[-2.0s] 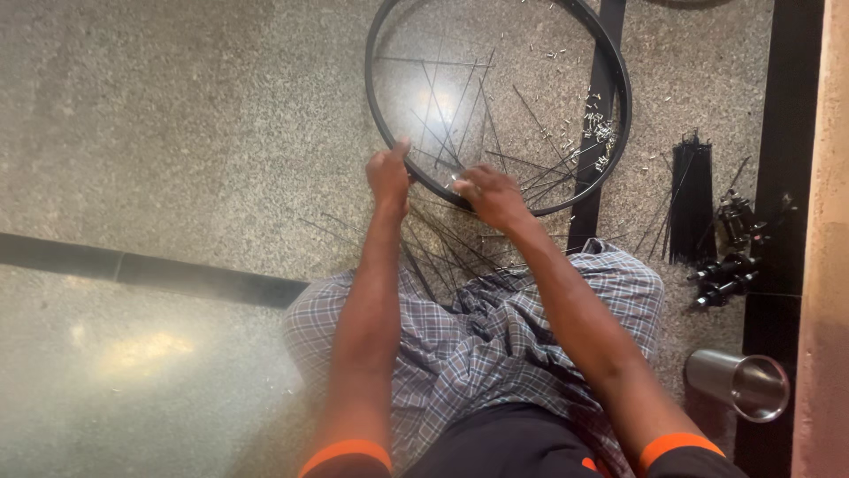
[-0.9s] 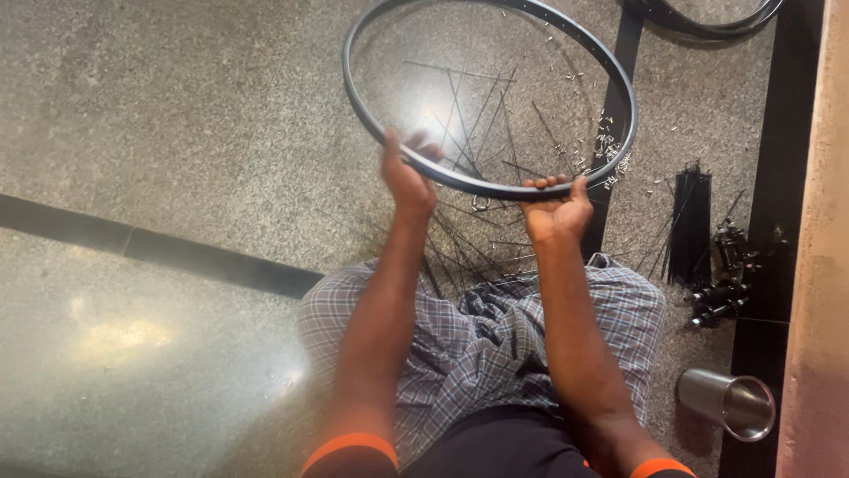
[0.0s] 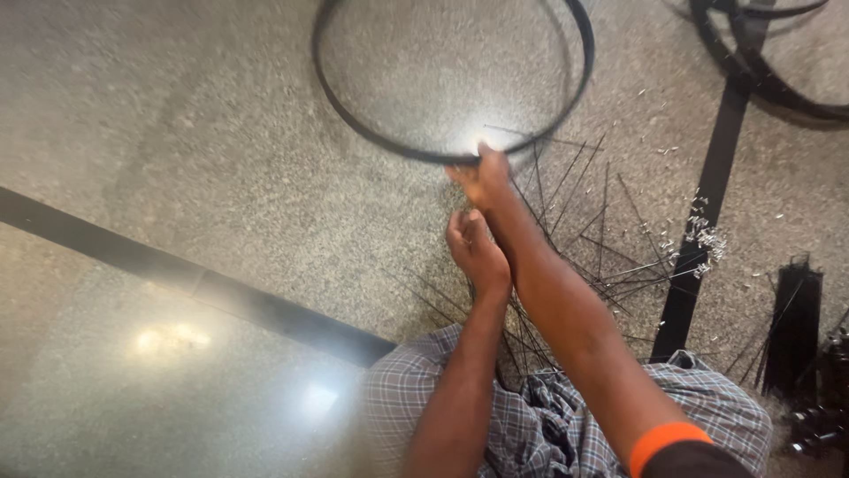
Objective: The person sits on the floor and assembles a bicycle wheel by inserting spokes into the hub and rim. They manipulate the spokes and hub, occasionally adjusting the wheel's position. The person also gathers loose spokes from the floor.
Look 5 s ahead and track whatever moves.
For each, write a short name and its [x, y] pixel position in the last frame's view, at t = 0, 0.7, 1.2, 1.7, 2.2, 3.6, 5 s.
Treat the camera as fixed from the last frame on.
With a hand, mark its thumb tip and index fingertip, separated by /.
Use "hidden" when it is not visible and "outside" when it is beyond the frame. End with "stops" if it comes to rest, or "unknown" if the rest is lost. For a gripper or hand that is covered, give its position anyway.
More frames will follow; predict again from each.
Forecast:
black bicycle wheel rim: [452, 50] [604, 180] stops
bunch of loose black spokes: [564, 266] [564, 266] [553, 290] [542, 298] [523, 314] [539, 305] [598, 292]
left hand: [474, 218]/[462, 213] [470, 216]/[471, 210] [516, 232]/[506, 238] [501, 276]/[478, 267] [481, 289]/[472, 286] [510, 331]/[506, 329] [558, 288]/[546, 284]
right hand: [484, 142]/[472, 148] [470, 127]/[481, 109] [518, 257]/[521, 252] [565, 321]/[565, 306] [514, 378]/[511, 359] [542, 358]/[533, 347] [615, 292]/[620, 294]

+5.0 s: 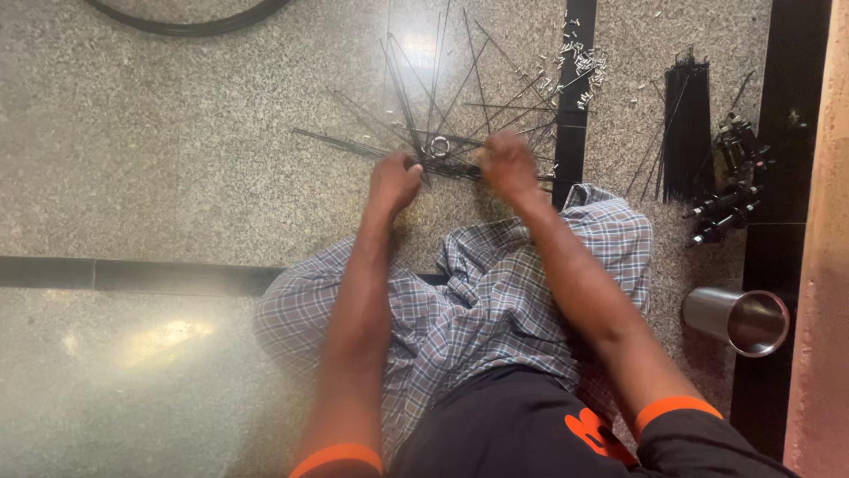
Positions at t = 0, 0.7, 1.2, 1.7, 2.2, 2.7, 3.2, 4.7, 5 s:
bunch of loose black spokes: [444, 157] [426, 145] [429, 143] [414, 142] [417, 138] [417, 138] [417, 138] [394, 131] [379, 125]
small silver metal ring: [439, 146] [439, 146] [439, 146] [439, 146] [417, 124] [442, 190] [452, 194] stops
left hand: [419, 167]/[411, 168] [419, 168]/[415, 158] [422, 168]/[422, 151] [400, 164]/[401, 154] [402, 166]/[405, 157] stops
right hand: [484, 153]/[490, 153] [504, 104]/[495, 101] [448, 170]/[455, 134] [434, 134]/[436, 132] [436, 131]/[428, 134] [459, 189]/[455, 175] [538, 99]/[564, 99] [440, 90]/[432, 86] [440, 82]/[407, 74]

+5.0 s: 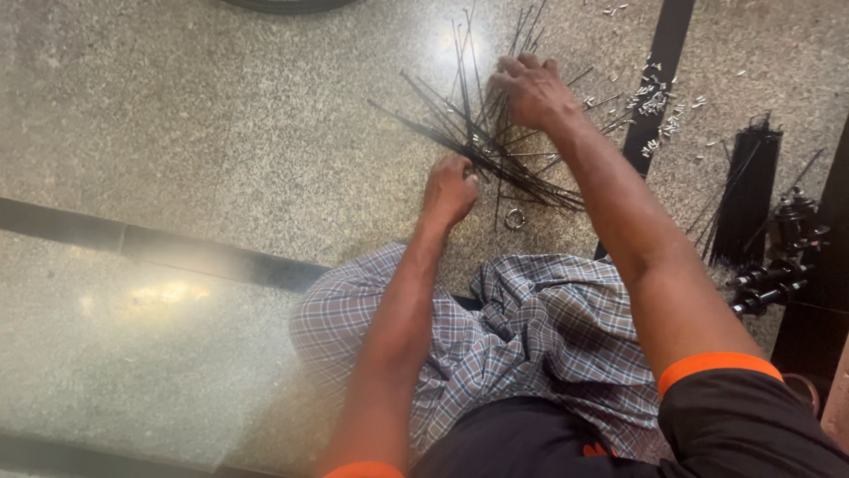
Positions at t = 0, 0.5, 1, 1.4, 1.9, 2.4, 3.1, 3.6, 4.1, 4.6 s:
bunch of loose black spokes: [488, 143] [488, 148] [500, 151] [507, 150] [508, 144] [502, 157] [503, 162] [504, 151] [514, 149] [520, 148]
left hand: [472, 178]/[469, 170] [475, 178]/[465, 161] [497, 187]/[479, 184] [483, 198]/[475, 189] [455, 169]/[453, 161] [459, 168]/[450, 164] [452, 171]/[450, 164] [453, 171]/[453, 163] [454, 166]/[453, 167] [447, 159]/[445, 150]
right hand: [529, 99]/[496, 84] [489, 104]/[465, 107] [505, 141]/[515, 124] [518, 200]/[507, 130] [493, 157]/[495, 121] [476, 172]/[478, 134] [483, 145]/[482, 143] [512, 137]/[495, 123] [512, 137]/[493, 131] [506, 130]/[498, 129]

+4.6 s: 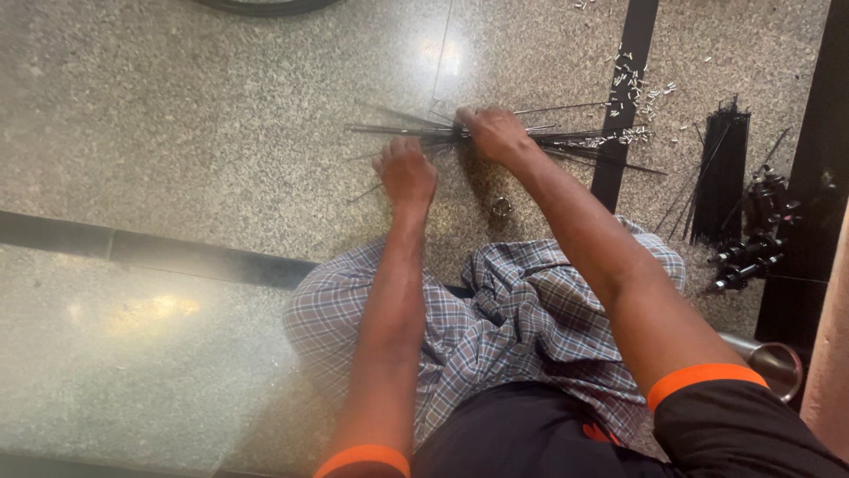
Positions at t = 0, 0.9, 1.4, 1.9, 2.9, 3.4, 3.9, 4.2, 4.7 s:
bunch of loose black spokes: [484, 134] [479, 123] [525, 64] [561, 76] [486, 116] [501, 129] [529, 141] [514, 150] [492, 165]
left hand: [419, 155]/[416, 146] [444, 146]/[439, 148] [467, 141]/[456, 132] [526, 177]/[504, 122] [509, 149]/[490, 82] [526, 144]/[520, 131] [481, 180]/[490, 143] [494, 165]/[490, 161] [489, 166]/[486, 159]
right hand: [474, 124]/[467, 124] [472, 119]/[475, 125] [514, 65]/[517, 70] [544, 79]/[542, 72] [482, 128]/[473, 110] [490, 135]/[481, 129] [507, 129]/[499, 131] [491, 135]/[486, 133] [469, 154]/[470, 146]

